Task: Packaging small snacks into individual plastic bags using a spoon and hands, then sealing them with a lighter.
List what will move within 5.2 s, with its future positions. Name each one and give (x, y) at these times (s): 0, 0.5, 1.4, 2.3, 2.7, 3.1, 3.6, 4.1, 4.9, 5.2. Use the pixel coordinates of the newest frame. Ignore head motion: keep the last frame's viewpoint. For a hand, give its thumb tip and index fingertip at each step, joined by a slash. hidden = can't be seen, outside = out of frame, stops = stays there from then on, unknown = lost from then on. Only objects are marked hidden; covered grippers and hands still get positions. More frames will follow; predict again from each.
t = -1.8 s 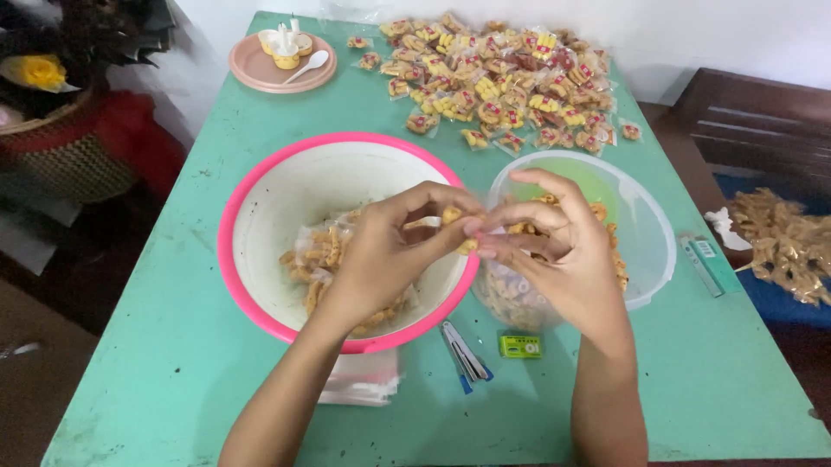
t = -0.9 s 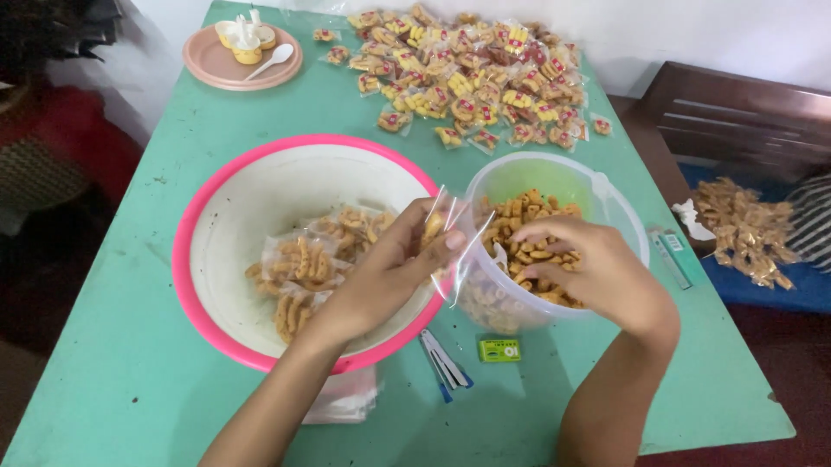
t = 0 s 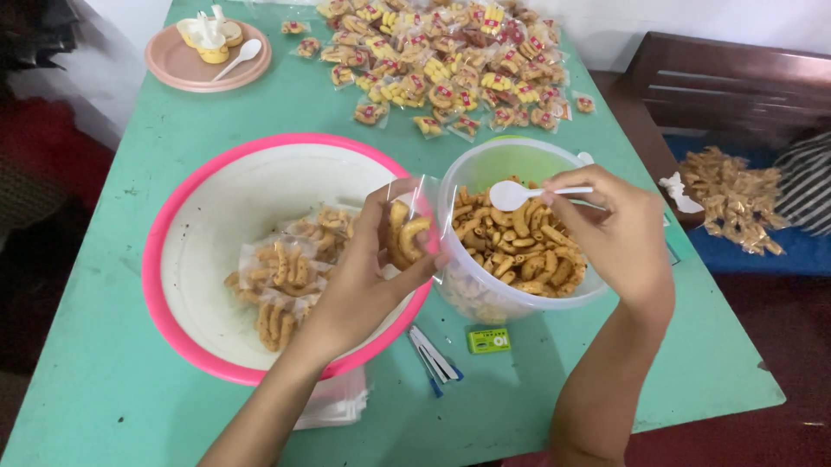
white plastic spoon: (535, 193) (585, 190) (517, 211) (507, 205) (513, 200) (534, 205) (523, 210) (522, 231) (522, 231) (516, 234)
left hand: (441, 253)/(418, 184) (442, 256)/(422, 186) (444, 257)/(429, 190) (444, 257)/(429, 187) (444, 261)/(430, 191) (439, 258)/(428, 191) (440, 257)/(425, 185) (440, 255)/(430, 189) (444, 261)/(434, 192) (444, 262)/(436, 193)
right hand: (547, 193)/(545, 190) (593, 191)/(567, 194) (532, 212)/(517, 210) (517, 197)/(514, 199) (518, 193)/(531, 199) (557, 196)/(570, 168) (544, 202)/(544, 155) (541, 214)/(538, 166) (527, 217)/(527, 188) (518, 220)/(529, 143)

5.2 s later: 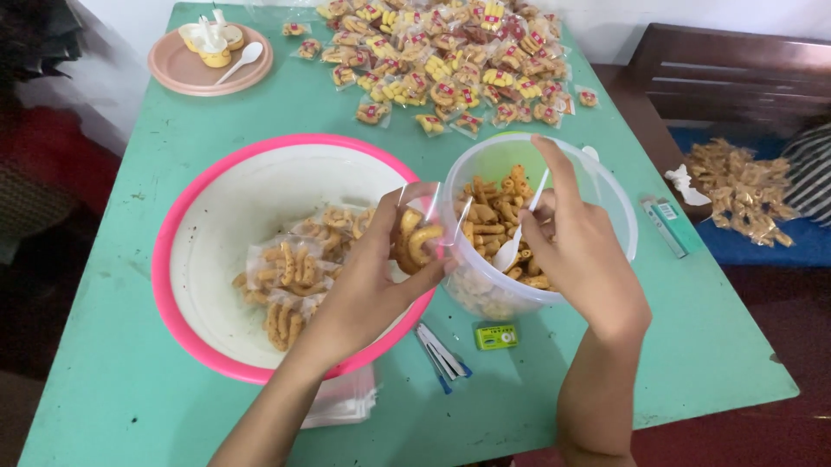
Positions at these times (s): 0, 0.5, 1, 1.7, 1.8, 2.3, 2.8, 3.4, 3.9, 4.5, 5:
small clear plastic snack bag: (425, 233) (422, 234) (420, 236) (423, 237) (423, 236) (423, 237) (420, 250) (423, 254) (430, 265) (428, 294) (435, 306)
white plastic spoon: (522, 228) (512, 235) (532, 229) (549, 235) (550, 235) (538, 236) (535, 230) (532, 226) (547, 199) (540, 205) (524, 218)
curved golden snack piece: hidden hidden hidden hidden hidden hidden hidden hidden (507, 238) (494, 253) (480, 274)
left hand: (451, 258)/(441, 189) (449, 257)/(442, 189) (447, 256)/(438, 188) (451, 259)/(443, 189) (449, 258)/(441, 190) (449, 260)/(443, 190) (451, 276)/(443, 199) (451, 265)/(462, 224) (457, 285)/(463, 237) (457, 285)/(474, 258) (453, 265)/(479, 258)
right hand: (523, 214)/(534, 137) (518, 224)/(502, 162) (547, 211)/(554, 175) (567, 213)/(552, 164) (559, 215)/(551, 166) (544, 219)/(537, 165) (547, 200)/(545, 139) (550, 195)/(539, 161) (575, 170)/(574, 136) (572, 177)/(577, 133) (551, 186)/(552, 143)

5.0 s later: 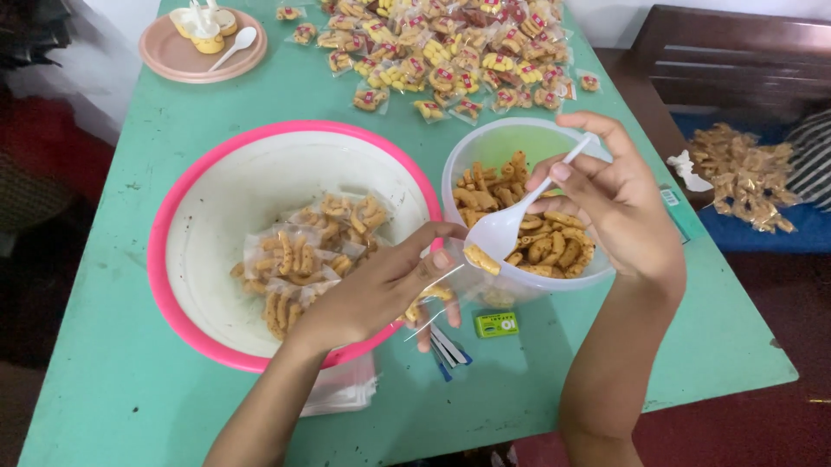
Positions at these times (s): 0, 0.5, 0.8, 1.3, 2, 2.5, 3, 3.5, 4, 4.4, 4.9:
small clear plastic snack bag: (436, 292) (434, 284) (433, 279) (434, 264) (434, 267) (429, 248) (432, 241) (431, 246) (435, 232) stops
white plastic spoon: (526, 202) (515, 206) (513, 204) (548, 188) (561, 189) (547, 222) hidden hidden hidden hidden hidden
curved golden snack piece: (482, 259) (472, 258) (459, 253) (460, 230) (461, 236) (447, 213) (449, 210) (447, 214) (459, 220) stops
left hand: (454, 249)/(480, 243) (449, 240)/(474, 226) (442, 230)/(481, 224) (447, 244)/(467, 222) (455, 242)/(467, 265) (442, 222)/(458, 227) (442, 222)/(463, 222) (434, 221)/(464, 225) (451, 243)/(445, 245) (451, 244)/(451, 245) (454, 243)/(458, 236)
right hand: (554, 169)/(555, 125) (545, 176)/(546, 131) (554, 182)/(565, 133) (611, 178)/(639, 142) (626, 185)/(675, 158) (579, 248)/(520, 173) (464, 231)/(451, 195) (450, 222)/(446, 209) (461, 222)/(465, 211) (456, 225)/(452, 204) (465, 221)/(464, 202)

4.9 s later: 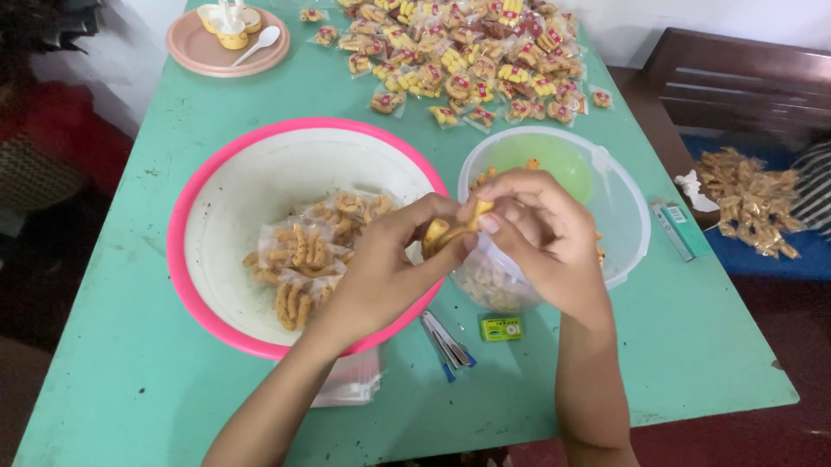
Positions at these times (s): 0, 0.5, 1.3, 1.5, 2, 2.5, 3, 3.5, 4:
small clear plastic snack bag: (452, 231) (456, 229) (457, 221) (459, 224) (467, 239) (459, 263) (449, 249) stops
curved golden snack piece: (478, 214) (485, 222) (486, 219) (489, 223) (483, 240) hidden hidden hidden hidden
left hand: (472, 239)/(476, 233) (474, 240)/(476, 233) (475, 231)/(478, 215) (478, 235)/(488, 208) (478, 230)/(481, 219) (466, 247)/(467, 225) (453, 227)/(461, 214) (452, 226)/(461, 217) (444, 224)/(450, 214)
right hand: (485, 218)/(484, 199) (498, 216)/(497, 204) (499, 220)/(487, 204) (495, 215)/(494, 205) (493, 219)/(521, 173) (481, 224)/(530, 156) (473, 233)/(519, 144) (481, 223)/(483, 200) (495, 226)/(481, 216)

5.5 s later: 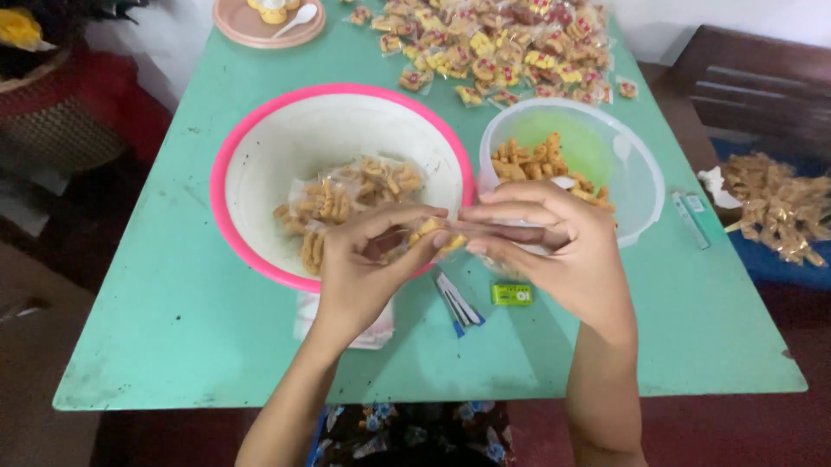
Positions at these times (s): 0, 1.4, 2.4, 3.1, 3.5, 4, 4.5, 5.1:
small clear plastic snack bag: (444, 237) (444, 182) (494, 177) (494, 187) (494, 185) (494, 195) (494, 187) (483, 180)
blue and silver stapler: (456, 304) (546, 253) (603, 186) (595, 191) (592, 186) (595, 187) (582, 192) (574, 198)
left hand: (444, 236)/(446, 215) (452, 184)/(449, 161) (514, 218)/(515, 217) (521, 239)/(523, 229) (520, 229)/(532, 223) (498, 243)/(509, 234) (493, 223)/(502, 217) (490, 218)/(500, 214)
right hand: (477, 247)/(483, 200) (555, 266)/(536, 206) (721, 195)/(614, 201) (735, 204)/(605, 206) (725, 179)/(601, 199) (682, 150)/(607, 199) (644, 148)/(606, 197) (638, 147)/(601, 202)

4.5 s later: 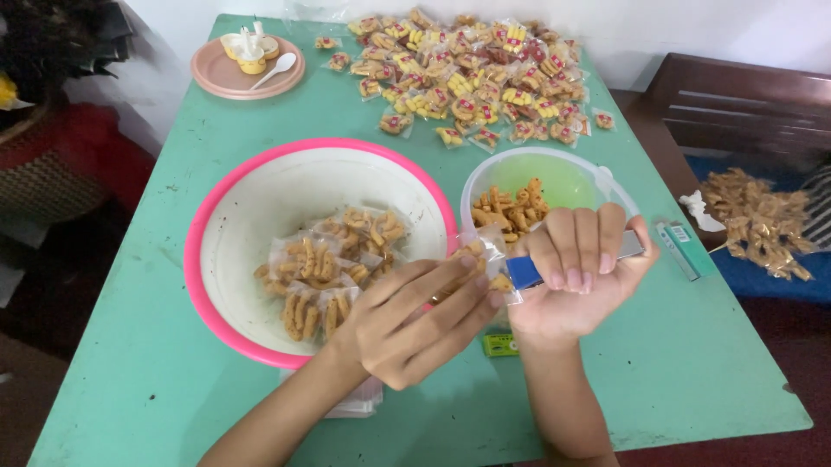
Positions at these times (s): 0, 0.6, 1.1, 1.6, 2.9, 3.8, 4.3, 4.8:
small clear plastic snack bag: (486, 266) (467, 260) (459, 260) (458, 265) (427, 341) (432, 402) (397, 321) (310, 300)
blue and silver stapler: (576, 259) (569, 265) (568, 267) (566, 275) (531, 394) (474, 384) (474, 384) hidden
left hand: (486, 305)/(496, 300) (483, 300)/(494, 297) (489, 304)/(488, 300) (491, 310)/(488, 305) (430, 320)/(427, 290) (430, 387)/(415, 365) (358, 394)/(377, 397) (345, 382)/(371, 345)
right hand: (638, 218)/(603, 272) (631, 216)/(598, 277) (637, 225)/(592, 282) (688, 244)/(588, 295) (512, 397)/(498, 379) (460, 403)/(464, 358) (445, 331)/(446, 317) (389, 314)/(367, 301)

